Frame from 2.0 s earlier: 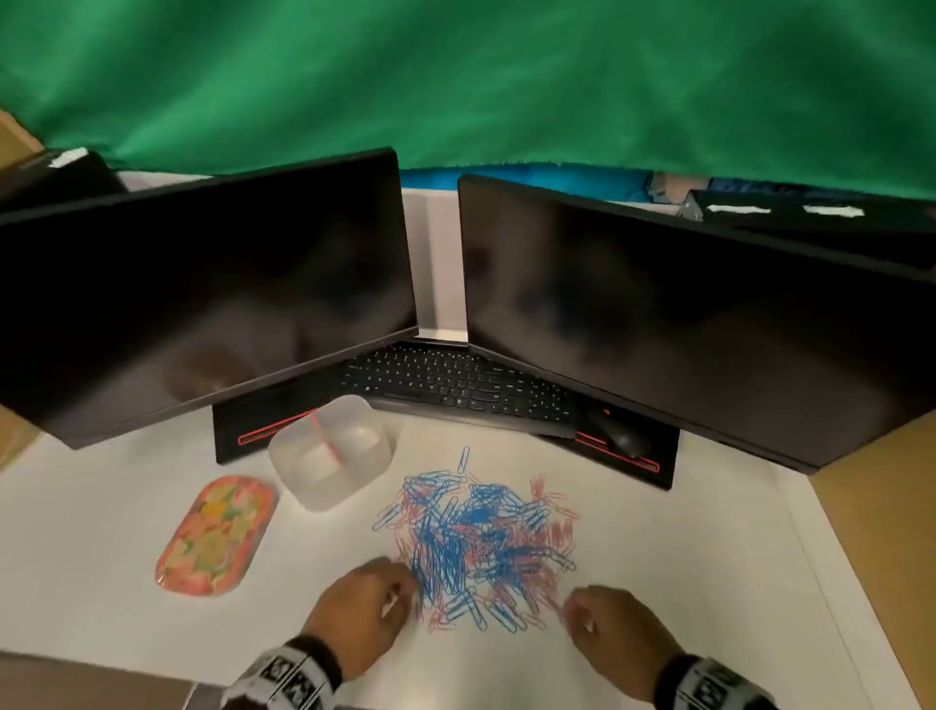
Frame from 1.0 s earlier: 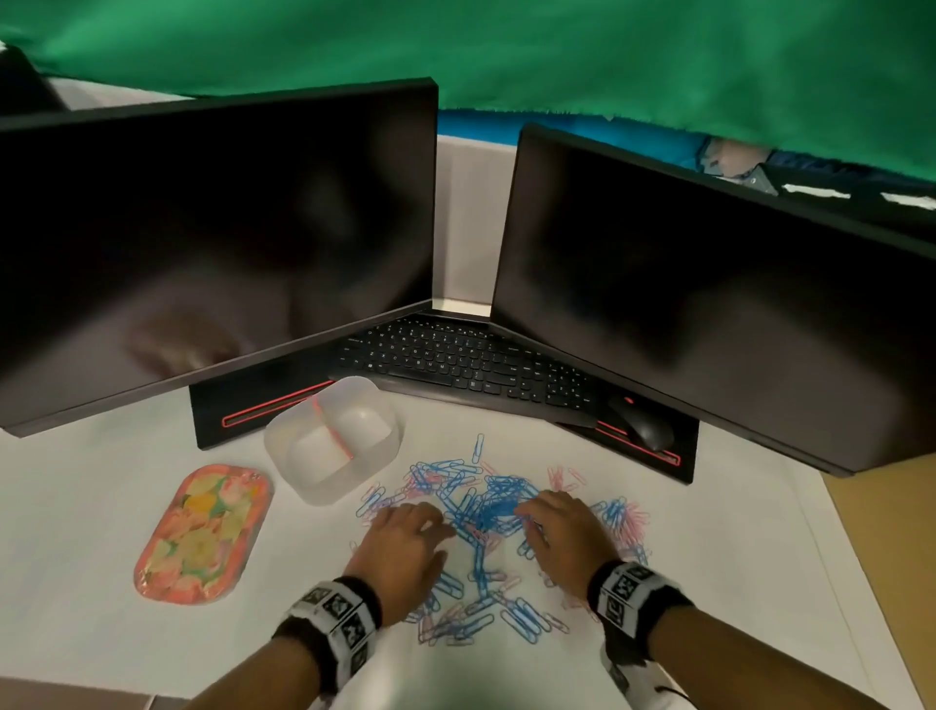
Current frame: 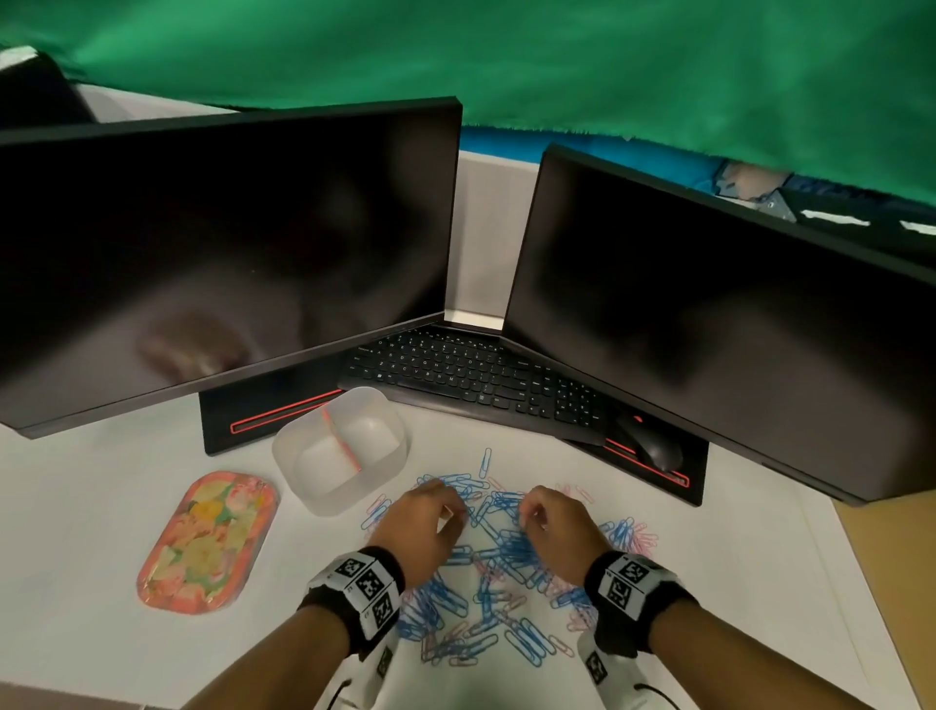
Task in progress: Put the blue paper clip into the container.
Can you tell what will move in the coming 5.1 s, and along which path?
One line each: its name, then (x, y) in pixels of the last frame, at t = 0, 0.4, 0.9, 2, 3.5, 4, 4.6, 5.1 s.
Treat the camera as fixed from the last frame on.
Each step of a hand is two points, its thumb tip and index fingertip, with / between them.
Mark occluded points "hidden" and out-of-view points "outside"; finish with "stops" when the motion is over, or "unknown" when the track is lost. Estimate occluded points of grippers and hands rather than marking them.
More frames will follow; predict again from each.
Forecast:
bunch of blue paper clips: hidden hidden hidden (531, 501) (338, 429) (319, 468) stops
left hand: (460, 514)/(466, 518) (450, 513)/(450, 509) (435, 517)/(452, 519) (456, 533)/(465, 516) (255, 434)/(277, 425) (260, 460)/(277, 461) (373, 557)/(388, 556) (387, 546)/(395, 551)
right hand: (530, 519)/(521, 525) (541, 520)/(511, 513) (516, 542)/(509, 530) (527, 510)/(531, 517) (342, 438)/(332, 437) (349, 436)/(338, 433) (463, 539)/(453, 548) (464, 554)/(450, 555)

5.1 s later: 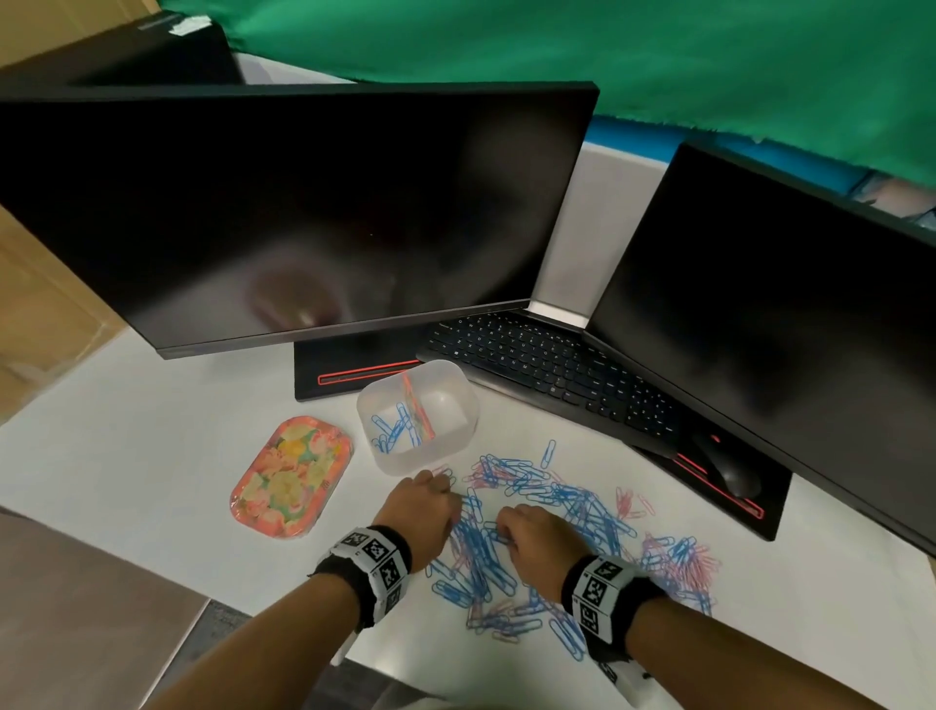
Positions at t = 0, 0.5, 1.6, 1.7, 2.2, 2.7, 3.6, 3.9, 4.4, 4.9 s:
bunch of blue paper clips: hidden (440, 480) (455, 515) (443, 513) (380, 405) (392, 428) hidden hidden hidden hidden
bunch of blue paper clips: hidden hidden hidden hidden (503, 531) (438, 428) (394, 410) hidden hidden hidden
left hand: (448, 513)/(454, 519) (439, 477)/(465, 474) (466, 473)/(472, 500) (452, 461)/(468, 490) (379, 355)/(400, 376) (348, 367)/(367, 371) (352, 455)/(365, 457) (372, 471)/(385, 472) (419, 548)/(435, 545) (455, 562)/(466, 556)
right hand: (520, 536)/(506, 534) (518, 514)/(521, 529) (521, 534)/(512, 528) (524, 535)/(511, 529) (513, 537)/(514, 531) (448, 441)/(463, 425) (401, 413)/(396, 386) (453, 402)/(439, 382) (508, 548)/(501, 546) (528, 551)/(510, 543)

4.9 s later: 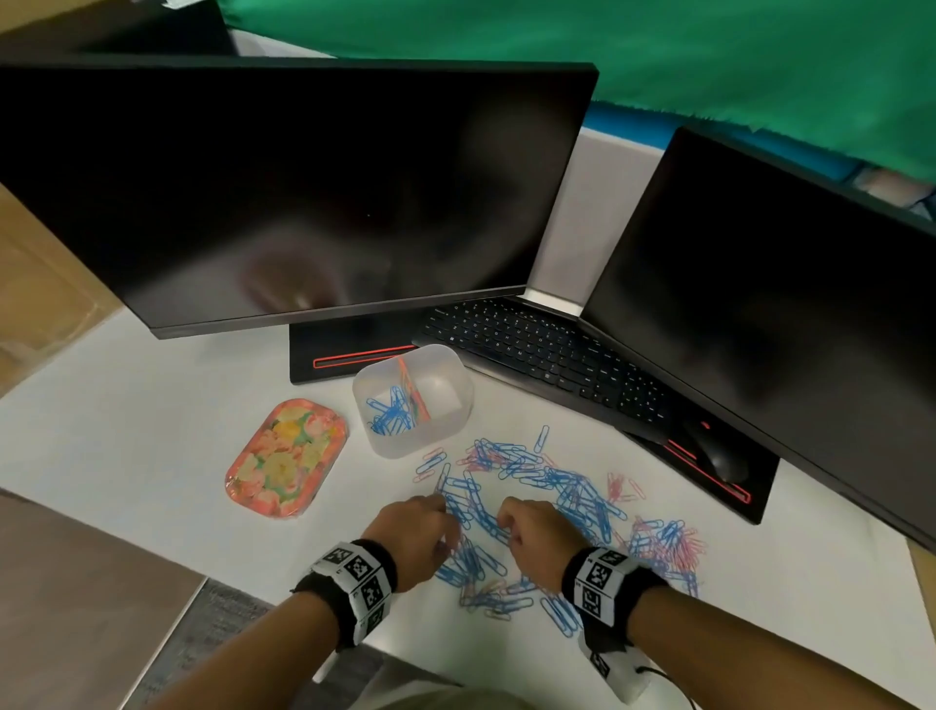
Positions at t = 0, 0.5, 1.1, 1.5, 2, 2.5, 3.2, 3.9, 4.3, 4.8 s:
bunch of blue paper clips: hidden hidden hidden hidden (441, 575) (441, 565) (389, 408) hidden hidden hidden
bunch of blue paper clips: hidden hidden hidden hidden (495, 558) (517, 531) (470, 435) (391, 403) hidden hidden
left hand: (448, 542)/(459, 537) (446, 509)/(446, 513) (424, 507)/(425, 501) (438, 509)/(430, 537) (445, 570)/(441, 559) (430, 558)/(436, 561) (391, 392)/(405, 391) (359, 425)/(370, 419) (412, 515)/(417, 514) (414, 514)/(414, 521)
right hand: (520, 532)/(503, 524) (526, 535)/(505, 521) (529, 513)/(518, 530) (504, 565)/(501, 554) (526, 562)/(502, 552) (523, 537)/(511, 540) (484, 454)/(457, 454) (395, 387)/(389, 397) (450, 415)/(432, 416) (508, 523)/(496, 515)

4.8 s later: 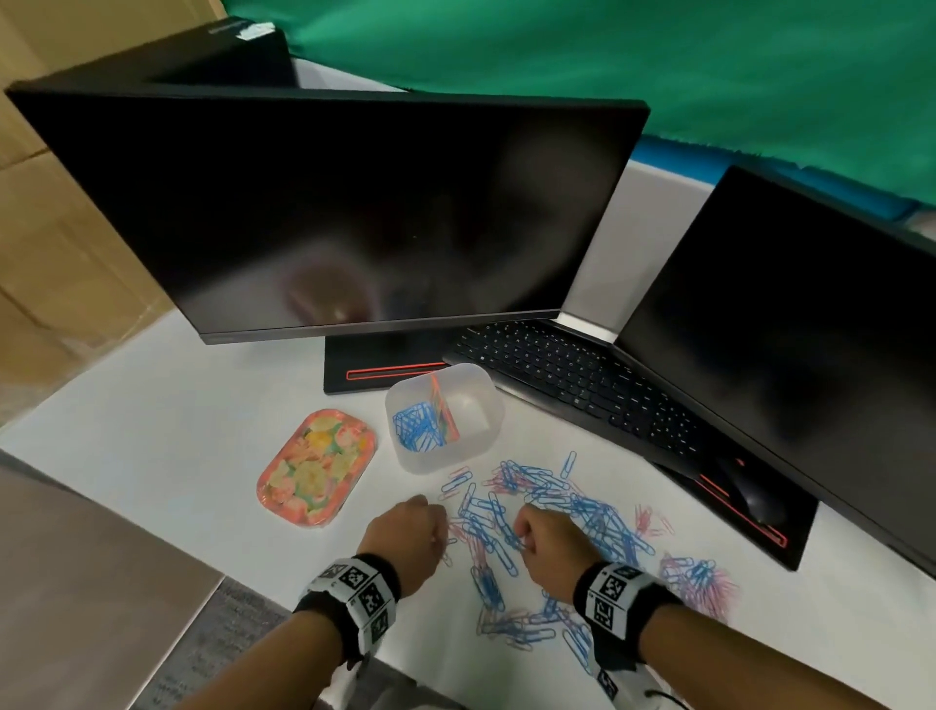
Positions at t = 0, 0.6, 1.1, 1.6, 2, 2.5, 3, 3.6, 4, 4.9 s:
bunch of blue paper clips: hidden hidden hidden (484, 527) (459, 483) (417, 412) hidden hidden hidden hidden
bunch of blue paper clips: hidden hidden hidden (509, 531) (517, 507) (476, 419) (432, 419) hidden hidden hidden
left hand: (439, 533)/(438, 540) (426, 522)/(449, 509) (470, 523)/(482, 517) (470, 524)/(474, 526) (450, 490)/(465, 486) (415, 393)/(423, 389) (393, 412)/(404, 408) (471, 577)/(488, 576) (462, 573)/(460, 575) (444, 518)/(464, 517)
right hand: (533, 549)/(521, 540) (541, 529)/(542, 547) (504, 533)/(521, 525) (525, 535)/(512, 528) (506, 492)/(502, 504) (461, 401)/(450, 401) (440, 395)/(421, 400) (504, 565)/(506, 551) (521, 557)/(504, 547) (543, 529)/(528, 531)

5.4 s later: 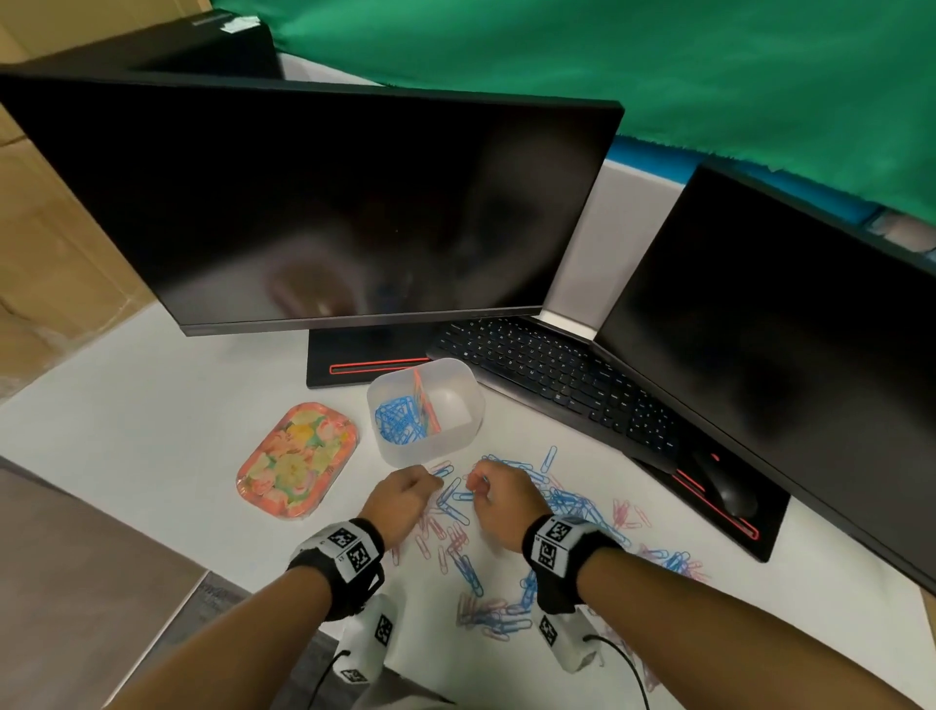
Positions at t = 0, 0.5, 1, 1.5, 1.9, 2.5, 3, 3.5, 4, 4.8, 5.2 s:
bunch of blue paper clips: hidden hidden hidden (441, 417) (406, 417) hidden hidden hidden hidden hidden hidden
left hand: (440, 478)/(426, 499) (430, 474)/(430, 473) (422, 485)/(427, 489) (386, 416)/(407, 400) (390, 365)/(398, 363) (441, 479)/(455, 485) (458, 510)/(462, 509) (449, 500)/(463, 502) (466, 504)/(470, 509) (471, 510)/(474, 513) (470, 510)/(473, 515)
right hand: (482, 493)/(469, 491) (476, 497)/(455, 486) (480, 478)/(477, 491) (432, 395)/(425, 402) (400, 364)/(399, 380) (485, 499)/(479, 507) (524, 553)/(515, 555) (571, 584)/(565, 584) (608, 600)/(596, 594) (608, 561)/(613, 571) (611, 563)/(608, 565)

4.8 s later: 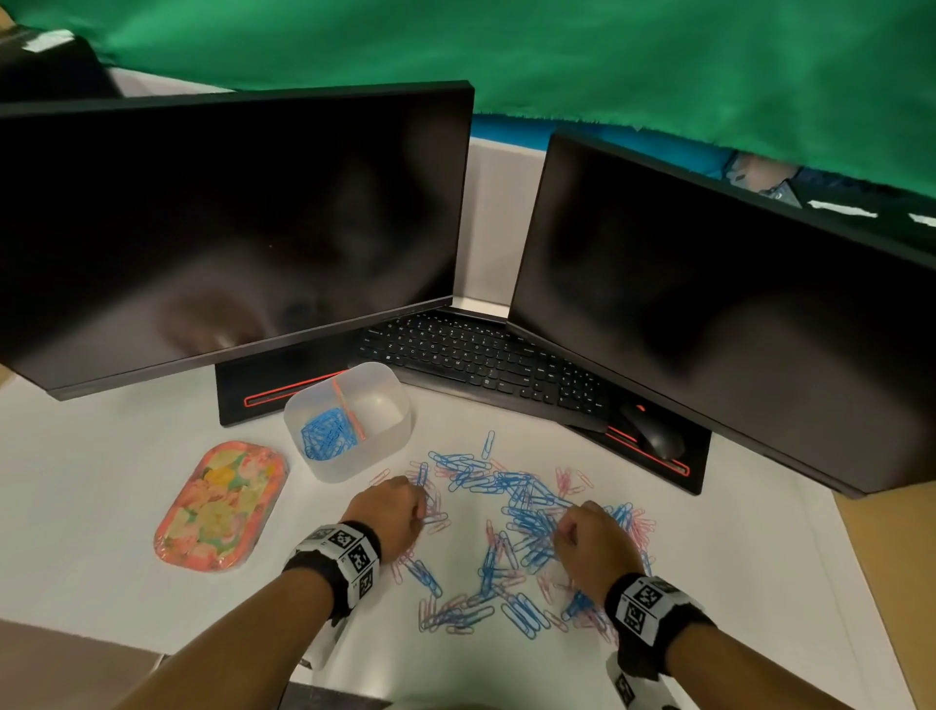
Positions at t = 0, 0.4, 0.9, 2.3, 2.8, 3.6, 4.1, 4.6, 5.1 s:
bunch of blue paper clips: hidden hidden (431, 489) hidden (420, 508) (311, 430) hidden hidden hidden
bunch of blue paper clips: hidden hidden hidden hidden (515, 491) (349, 411) hidden hidden hidden
bunch of blue paper clips: hidden hidden hidden hidden hidden hidden hidden (447, 618) (471, 542)
left hand: (418, 514)/(422, 516) (418, 515)/(422, 518) (411, 492)/(432, 487) (435, 585)/(439, 575) (432, 516)/(443, 508) (304, 388)/(318, 398) (372, 472)/(379, 480) (403, 538)/(401, 540) (394, 523)/(422, 509)
right hand: (559, 532)/(565, 541) (562, 534)/(560, 536) (549, 525)/(547, 528) (529, 525)/(526, 529) (510, 494)/(502, 491) (333, 393)/(327, 393) (423, 467)/(407, 470) (451, 629)/(453, 610) (480, 550)/(464, 539)

